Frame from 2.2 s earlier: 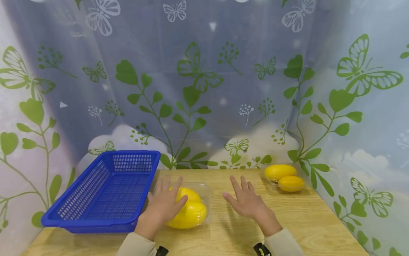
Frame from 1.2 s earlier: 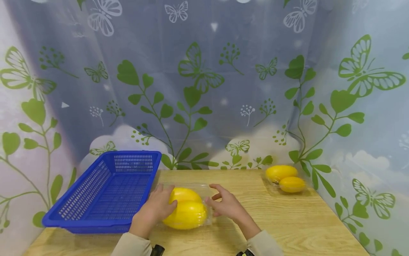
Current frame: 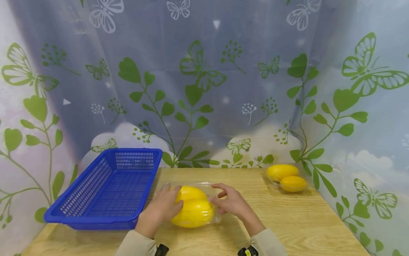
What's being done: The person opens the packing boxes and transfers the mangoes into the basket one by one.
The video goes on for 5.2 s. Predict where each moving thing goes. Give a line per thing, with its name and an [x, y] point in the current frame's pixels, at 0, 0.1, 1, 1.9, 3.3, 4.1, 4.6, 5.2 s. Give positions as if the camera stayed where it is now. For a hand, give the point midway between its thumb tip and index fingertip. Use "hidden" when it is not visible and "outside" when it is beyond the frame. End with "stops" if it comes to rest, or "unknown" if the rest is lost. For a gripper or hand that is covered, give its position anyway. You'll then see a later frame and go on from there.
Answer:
clear plastic clamshell box of mangoes: [193, 204] [193, 205] [198, 204] [204, 204] [207, 204] stops
left hand: [182, 190] [182, 190] [180, 188] [186, 188] [188, 189] [194, 198] stops
right hand: [210, 189] [210, 189] [217, 188] [224, 188] [226, 189] [224, 201] [222, 200] [219, 202]

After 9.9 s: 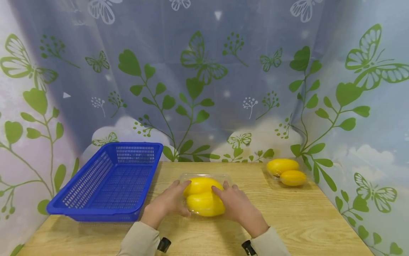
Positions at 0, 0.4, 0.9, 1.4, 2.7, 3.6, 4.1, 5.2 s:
right hand: [218, 196] [224, 191] [236, 183] [231, 186] stops

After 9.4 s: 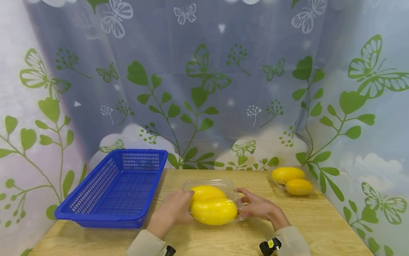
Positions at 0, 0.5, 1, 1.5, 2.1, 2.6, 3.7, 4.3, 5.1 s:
left hand: [191, 204] [192, 207] [192, 207] [189, 204] [192, 198] [195, 193] [185, 183] [182, 179] [188, 173]

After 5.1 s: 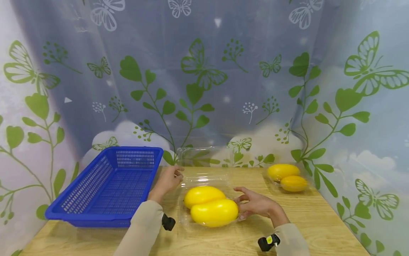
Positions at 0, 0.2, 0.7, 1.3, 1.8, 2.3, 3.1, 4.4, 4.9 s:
left hand: [184, 170] [184, 168] [184, 170] [186, 175] [186, 176] [189, 175] [189, 168] [227, 200] [229, 205]

